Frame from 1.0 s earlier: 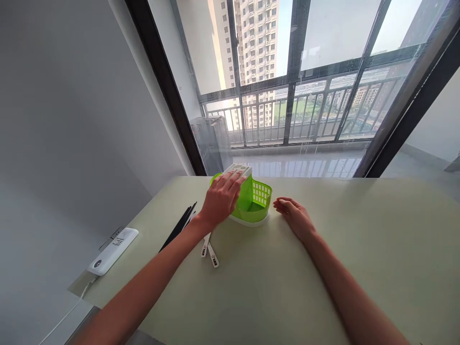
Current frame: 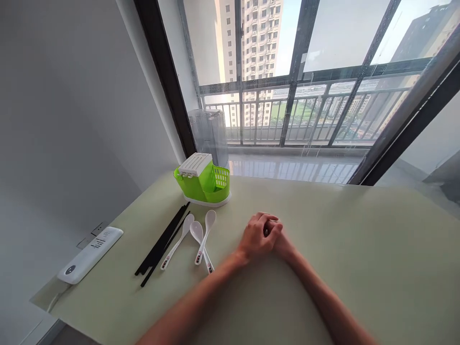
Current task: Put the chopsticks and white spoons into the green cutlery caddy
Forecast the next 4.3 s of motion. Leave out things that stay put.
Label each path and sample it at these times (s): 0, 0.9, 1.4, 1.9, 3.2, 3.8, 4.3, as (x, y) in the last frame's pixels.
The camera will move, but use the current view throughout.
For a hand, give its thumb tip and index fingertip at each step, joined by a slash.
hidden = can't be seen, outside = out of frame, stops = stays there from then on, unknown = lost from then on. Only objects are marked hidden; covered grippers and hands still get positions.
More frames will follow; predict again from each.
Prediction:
left hand: (280, 227)/(279, 219) (287, 242)/(277, 223) (287, 242)/(278, 223) (287, 241)/(277, 223) (279, 239)/(274, 221) (276, 238)/(271, 220) (269, 242)/(269, 220)

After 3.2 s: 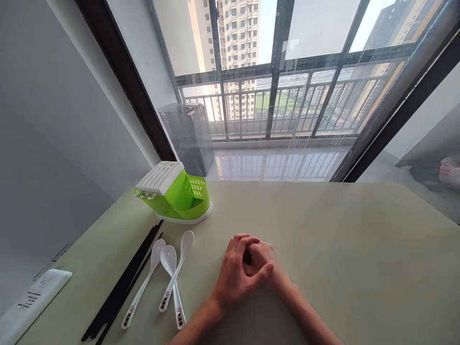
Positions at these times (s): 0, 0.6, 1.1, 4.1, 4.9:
bunch of black chopsticks: (126, 282) (126, 282) (126, 282) (154, 278) (233, 277)
left hand: (269, 267)/(262, 243) (266, 266)/(259, 243) (258, 275)/(256, 247) (149, 312)/(158, 298) (237, 294)/(238, 299)

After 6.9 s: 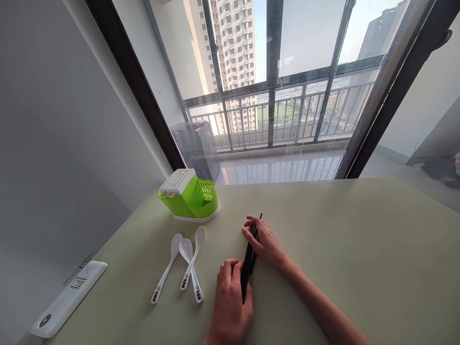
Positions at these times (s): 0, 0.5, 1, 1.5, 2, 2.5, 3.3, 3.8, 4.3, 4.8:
bunch of black chopsticks: (249, 262) (249, 262) (249, 268) (244, 284) stops
bunch of three white spoons: (183, 264) (183, 264) (183, 264) (185, 252) (191, 249) (208, 249) (269, 256) (280, 263) (285, 268) (291, 280)
left hand: (244, 279)/(251, 263) (244, 277)/(250, 265) (246, 274)/(246, 258) (186, 263)/(173, 248) (185, 265)/(186, 256) (198, 265)/(203, 247) (269, 276)/(269, 250) (283, 309)/(277, 259) (280, 312)/(276, 262) (299, 310)/(279, 268)
right hand: (244, 229)/(245, 220) (257, 218)/(254, 213) (250, 230)/(247, 223) (252, 226)/(250, 223) (252, 225)/(251, 222) (250, 224)/(249, 222) (261, 220)/(256, 217) (266, 221)/(261, 219) (273, 216)/(269, 215) (282, 213)/(277, 210)

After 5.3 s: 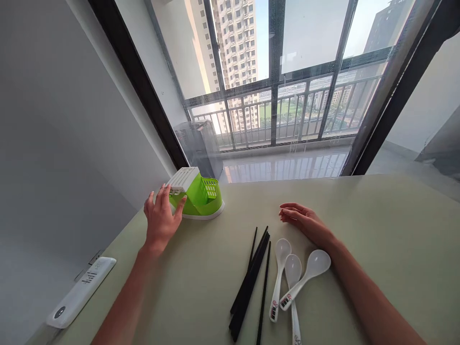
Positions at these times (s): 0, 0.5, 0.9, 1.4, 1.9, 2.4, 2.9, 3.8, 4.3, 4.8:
green cutlery caddy: (193, 195) (219, 189) (258, 191) (265, 192) stops
left hand: (184, 199)/(171, 185) (217, 197)/(207, 179) (256, 206)/(254, 180) (236, 217)/(233, 207) (232, 222)/(235, 221) (235, 224)/(240, 224) stops
right hand: (286, 210)/(281, 208) (285, 209)/(280, 207) (287, 208)/(284, 208) (305, 200)/(303, 202) stops

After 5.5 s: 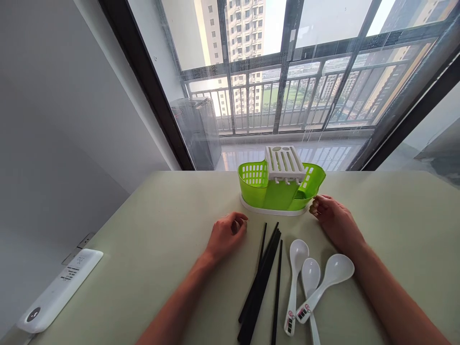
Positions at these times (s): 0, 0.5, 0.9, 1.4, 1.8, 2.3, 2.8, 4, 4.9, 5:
pair of black chopsticks: hidden hidden hidden (253, 269) (245, 262) (247, 260) (244, 262) (242, 226) (250, 228) (251, 232)
left hand: (245, 224)/(248, 223) (266, 259)/(255, 248) (267, 261)/(254, 249) (267, 255)/(254, 248) (255, 246)/(252, 241) (264, 261)/(252, 243) (251, 252)/(252, 244) (243, 229)/(243, 229) (249, 234)/(250, 232) (251, 237)/(251, 233)
right hand: (318, 197)/(317, 200) (318, 197)/(317, 201) (318, 198)/(316, 201) (318, 198)/(316, 200) (317, 198)/(315, 200) (317, 198)/(314, 200) (317, 197)/(314, 199) (317, 197)/(314, 200) (314, 211)/(308, 211) (285, 232)/(283, 219)

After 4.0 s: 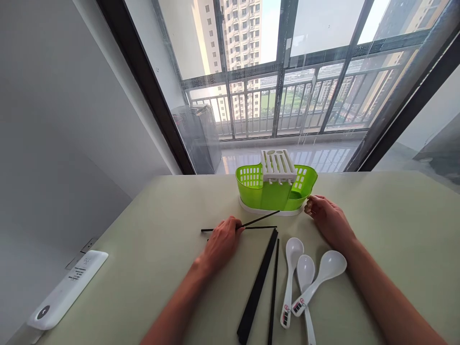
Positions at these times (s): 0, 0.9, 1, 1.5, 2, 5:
pair of black chopsticks: (241, 226) (248, 228) (249, 232) (249, 228) (264, 202) (258, 164)
left hand: (242, 229)/(242, 230) (247, 234)/(248, 231) (249, 236)/(249, 233) (252, 244)/(247, 236) (261, 241)/(256, 240) (252, 236)/(255, 235)
right hand: (311, 198)/(309, 200) (306, 209)/(301, 210) (279, 229)/(278, 218) (235, 234)/(237, 241) (257, 198)/(262, 204) (274, 289)/(275, 304)

